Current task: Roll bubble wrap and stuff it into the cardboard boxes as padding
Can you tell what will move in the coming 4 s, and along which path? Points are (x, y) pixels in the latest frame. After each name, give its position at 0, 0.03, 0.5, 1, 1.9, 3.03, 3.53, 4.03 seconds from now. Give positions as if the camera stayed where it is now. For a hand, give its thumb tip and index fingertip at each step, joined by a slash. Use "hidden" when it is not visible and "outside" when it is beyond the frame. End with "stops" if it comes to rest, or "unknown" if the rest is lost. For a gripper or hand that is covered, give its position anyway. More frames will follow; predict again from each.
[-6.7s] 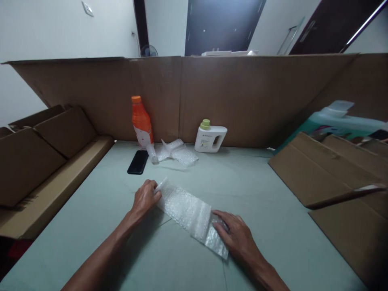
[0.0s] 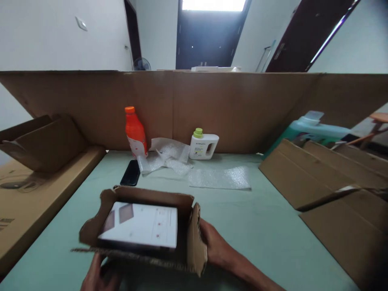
long bubble wrap strip: (219, 178) (219, 178) (219, 178) (219, 178) (219, 178) (263, 216) (260, 220) (260, 220)
cardboard box with white carton: (144, 230) (148, 223) (171, 178) (172, 183) (178, 193) (169, 195) (180, 183) (186, 175)
right hand: (188, 239)/(179, 212) (189, 232)/(182, 207) (196, 201)/(197, 181) (198, 216)/(200, 190) (188, 190)/(202, 201) (240, 212)/(234, 198) (201, 247)/(199, 207) (198, 209)/(199, 190)

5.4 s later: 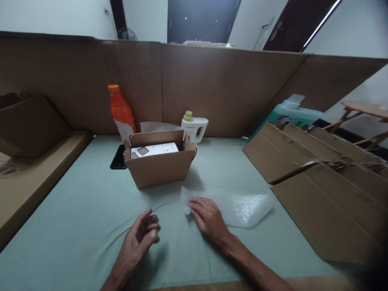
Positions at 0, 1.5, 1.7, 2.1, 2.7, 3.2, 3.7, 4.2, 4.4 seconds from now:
long bubble wrap strip: (229, 209) (182, 228) (179, 233) (177, 223) (176, 227) (173, 249) (169, 238) (169, 226) (167, 228)
left hand: (151, 224)/(151, 210) (133, 226)/(134, 224) (126, 221)/(130, 217) (149, 174)/(142, 157) (123, 223)/(121, 217) (158, 181)/(163, 171) outside (154, 262)/(156, 234) (149, 268)/(155, 242)
right hand: (191, 209)/(184, 207) (219, 210)/(220, 212) (220, 219)/(222, 224) (200, 172)/(201, 161) (218, 219)/(217, 216) outside/(202, 278) outside (188, 281)/(180, 263) (183, 276)/(170, 272)

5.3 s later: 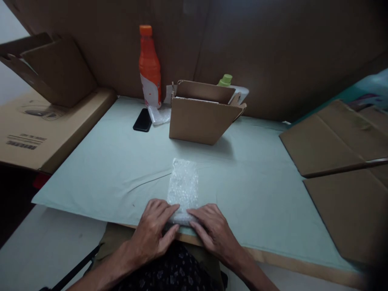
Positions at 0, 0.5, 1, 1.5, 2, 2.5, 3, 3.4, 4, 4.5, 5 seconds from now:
long bubble wrap strip: (184, 194) (182, 197) (182, 186) (190, 212) (229, 188) (300, 139) (235, 140) (227, 142) (225, 146) (215, 158) (311, 169)
cardboard box with white carton: (203, 113) (203, 113) (203, 113) (203, 113) (205, 115) (199, 154) (198, 152) (196, 152) (182, 157) (170, 159) (257, 163)
left hand: (176, 220)/(181, 205) (173, 217)/(179, 201) (166, 195)/(160, 178) (186, 214)/(184, 184) (191, 109)/(197, 104) (177, 165)/(189, 167) (180, 165)/(189, 167) (180, 164)/(189, 166) (169, 175)/(152, 151) (160, 177)/(150, 161) (232, 161)/(230, 145)
right hand: (193, 218)/(186, 212) (193, 215)/(188, 204) (191, 200)/(185, 191) (195, 214)/(193, 195) (239, 188)/(238, 187) (323, 131)/(333, 114) (242, 143)/(252, 145) (234, 143)/(234, 149) (229, 181)/(233, 157) (206, 187)/(211, 169) (273, 188)/(280, 179)

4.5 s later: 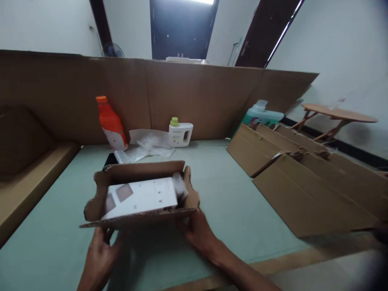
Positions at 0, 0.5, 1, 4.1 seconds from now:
long bubble wrap strip: (180, 187) (245, 176) hidden hidden
cardboard box with white carton: (142, 199) (216, 179) (237, 161) hidden
cardboard box with red snack bag: (21, 141) hidden hidden (24, 211)
left hand: (132, 225)/(120, 208) (194, 186)/(190, 171) (227, 174)/(219, 159) outside
right hand: (177, 219)/(179, 198) (229, 200)/(232, 189) (240, 193)/(251, 179) (134, 220)/(127, 207)

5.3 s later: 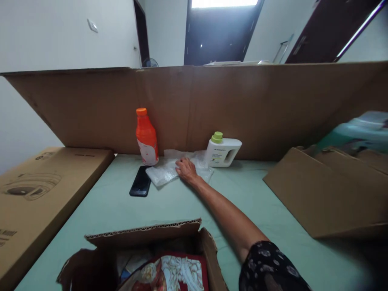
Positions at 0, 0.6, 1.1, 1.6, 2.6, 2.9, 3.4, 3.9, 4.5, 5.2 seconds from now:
cardboard box with red snack bag: (145, 263) (145, 263) (162, 224) (188, 165) (188, 165) (188, 165) (191, 164) (191, 168) stops
narrow bubble wrap strip: (173, 173) (246, 245) (275, 245) (275, 245) (199, 284) (197, 286) (193, 267) stops
wide bubble wrap sheet: (195, 162) (258, 198) (269, 202) (269, 202) (269, 202) (269, 202) (269, 202) (269, 202) (269, 202) (260, 223)
right hand: (175, 170)/(176, 165) (255, 217)/(246, 207) (214, 253)/(198, 221) (229, 183)/(226, 169) (230, 210)/(223, 200) (214, 237)/(207, 230) (211, 186)/(212, 171) (211, 192)/(212, 175) (234, 234)/(225, 219) (278, 225)/(268, 216)

